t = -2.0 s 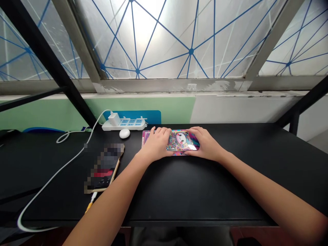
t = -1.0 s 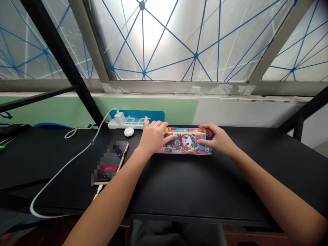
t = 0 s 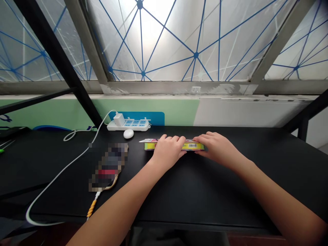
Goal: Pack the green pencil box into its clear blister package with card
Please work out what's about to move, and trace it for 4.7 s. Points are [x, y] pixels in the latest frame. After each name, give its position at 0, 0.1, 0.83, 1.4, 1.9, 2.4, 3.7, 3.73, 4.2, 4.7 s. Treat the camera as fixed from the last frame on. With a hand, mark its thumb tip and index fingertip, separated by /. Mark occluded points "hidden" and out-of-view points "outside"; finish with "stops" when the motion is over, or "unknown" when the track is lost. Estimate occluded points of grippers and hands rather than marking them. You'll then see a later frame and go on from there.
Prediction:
green cartoon pencil box: [173, 146] [174, 147] hidden hidden [182, 141] [173, 140] [165, 136] [166, 136] [171, 136] [171, 137]
clear plastic blister shell: [174, 146] [174, 147] hidden hidden [182, 142] [176, 141] [167, 137] [168, 137] [173, 136] [173, 137]
colorful printed backing card: [173, 141] [174, 142] [185, 140] [188, 140] [195, 139] [216, 143] [203, 167] [199, 165] [184, 158] [183, 157]
left hand: [184, 151]/[182, 144] [184, 153]/[183, 145] [156, 134]/[155, 133] [156, 133]/[158, 129] [154, 134]/[157, 131] [158, 133]/[158, 129] [173, 136]/[172, 130] [174, 136]/[173, 130] [178, 136]/[178, 131] [176, 136]/[178, 133]
right hand: [197, 151]/[193, 143] [196, 154]/[189, 146] [197, 150]/[194, 142] [158, 159]/[155, 142] [169, 157]/[166, 141] [188, 153]/[184, 140] [172, 184]/[166, 171] [170, 183]/[164, 171] [160, 172]/[155, 170] [168, 159]/[167, 163]

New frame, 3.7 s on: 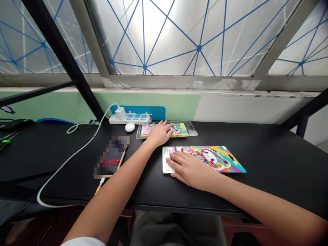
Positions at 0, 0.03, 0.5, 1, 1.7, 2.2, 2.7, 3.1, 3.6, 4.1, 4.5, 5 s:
green cartoon pencil box: [165, 130] [166, 130] [171, 130] [172, 131] [172, 131] [171, 131] [176, 130] [185, 133] [183, 151] [185, 152] [187, 155] [185, 149]
clear plastic blister shell: [168, 130] [169, 130] [173, 130] [174, 130] [172, 132] [171, 132] [176, 131] stops
colorful printed backing card: [201, 160] [198, 158] [183, 151] stops
left hand: [173, 130]/[172, 124] [174, 130]/[173, 124] [178, 130]/[178, 125] [176, 130]/[178, 127] [176, 130]/[177, 129] [176, 131]/[177, 127] [174, 129]/[169, 121] [166, 141]/[166, 131] [165, 157]/[163, 141] [165, 160]/[160, 136] [168, 165]/[157, 130] [162, 145]/[158, 146]
right hand: [172, 174]/[166, 163] [170, 172]/[164, 162] [160, 163]/[155, 161] [168, 150]/[167, 155] [184, 131]/[183, 125] [183, 133]/[184, 126] [184, 135]/[186, 124] [205, 138]/[203, 131] [201, 160]/[199, 154] [203, 163]/[201, 146] [210, 137]/[209, 144] [218, 142]/[208, 151]

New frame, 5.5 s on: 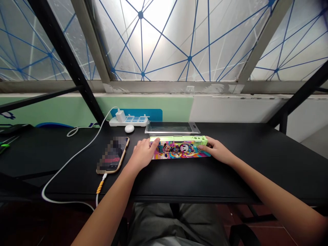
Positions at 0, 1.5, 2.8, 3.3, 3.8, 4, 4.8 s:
green cartoon pencil box: [179, 143] [178, 144] [179, 146] [178, 128] [172, 126] [171, 128] [164, 132]
left hand: [158, 138]/[153, 150] [166, 154]/[152, 130] [160, 144]/[148, 129] [162, 132]/[159, 117] [159, 124]/[159, 121] [161, 127]/[161, 126] [170, 131]/[165, 126]
right hand: [199, 146]/[197, 147] [176, 130]/[175, 135] [197, 152]/[196, 137] [194, 136]/[197, 122] [184, 130]/[186, 122] [185, 131]/[184, 126] [172, 165]/[166, 148]

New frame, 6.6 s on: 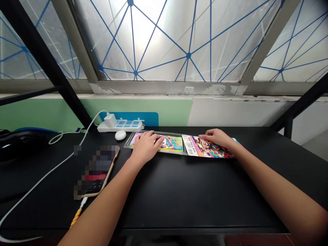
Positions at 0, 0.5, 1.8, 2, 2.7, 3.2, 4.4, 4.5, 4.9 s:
green cartoon pencil box: [157, 143] [158, 142] [166, 145] hidden hidden hidden hidden hidden [172, 135]
clear plastic blister shell: [160, 143] [160, 143] [169, 144] [170, 145] [175, 147] hidden hidden hidden [173, 136]
colorful printed backing card: [212, 147] [217, 146] [211, 146] [210, 147] [191, 146] [185, 145] [182, 141] [181, 142] [175, 141]
left hand: [163, 137]/[161, 138] [162, 139]/[161, 138] [152, 129]/[147, 124] unknown
right hand: [198, 137]/[207, 141] [202, 133]/[210, 138] [199, 135]/[204, 139] [198, 139]/[201, 136] [160, 139]/[165, 137] [161, 139]/[163, 138] [193, 135]/[200, 133] [193, 134]/[199, 133] [191, 138]/[198, 137]

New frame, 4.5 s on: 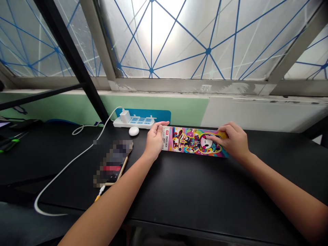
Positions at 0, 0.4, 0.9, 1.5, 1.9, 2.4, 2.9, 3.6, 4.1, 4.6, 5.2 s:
green cartoon pencil box: hidden [186, 134] [180, 141] [183, 143] [183, 143] [180, 140] [182, 141] [185, 151] hidden hidden [183, 146]
clear plastic blister shell: hidden [187, 134] [182, 143] [185, 144] [184, 145] [183, 140] [186, 140] [186, 151] hidden hidden [186, 147]
colorful printed backing card: [195, 141] [188, 141] [182, 148] [185, 150] [185, 150] [185, 138] [188, 136] [188, 146] [189, 145] [194, 147] [219, 152]
left hand: [163, 124]/[167, 124] [149, 119]/[162, 124] [165, 129]/[168, 132] [176, 152]/[171, 133] [176, 151]/[171, 132] [169, 128]/[156, 116] [157, 123]/[153, 115] [150, 122]/[157, 128] [157, 137]/[157, 133] [160, 138]/[162, 133] [155, 136]/[156, 134]
right hand: [209, 135]/[215, 133] [206, 139]/[214, 138] [199, 153]/[194, 139] [196, 151]/[194, 138] [196, 153]/[195, 134] [198, 149]/[197, 130] [205, 146]/[212, 122] [213, 159]/[210, 148] [177, 164]/[183, 142] [154, 162]/[158, 140] [199, 160]/[193, 146]

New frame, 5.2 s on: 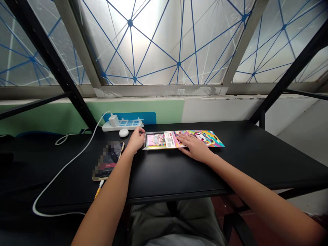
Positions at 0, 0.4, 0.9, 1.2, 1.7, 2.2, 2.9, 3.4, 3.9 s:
green cartoon pencil box: [168, 140] [165, 138] [158, 134] [158, 134] [158, 135] stops
clear plastic blister shell: [170, 140] [167, 138] [160, 133] [160, 134] stops
colorful printed backing card: [193, 139] [184, 136] [181, 129] [183, 130] [180, 131] [181, 136] [184, 136] [183, 134] [196, 133]
left hand: [144, 134]/[144, 133] [150, 133]/[151, 129] [162, 129]/[159, 123] [164, 130]/[160, 122] [163, 128]/[159, 124] [157, 134]/[161, 129] [159, 134]/[158, 125] [157, 132]/[158, 128] [154, 131]/[154, 128]
right hand: [180, 148]/[174, 138] [177, 145]/[174, 136] [159, 141]/[158, 133] [160, 141]/[157, 134] [163, 146]/[158, 134] [170, 145]/[166, 136] [164, 147]/[159, 135] [178, 141]/[170, 134] [200, 138]/[190, 134]

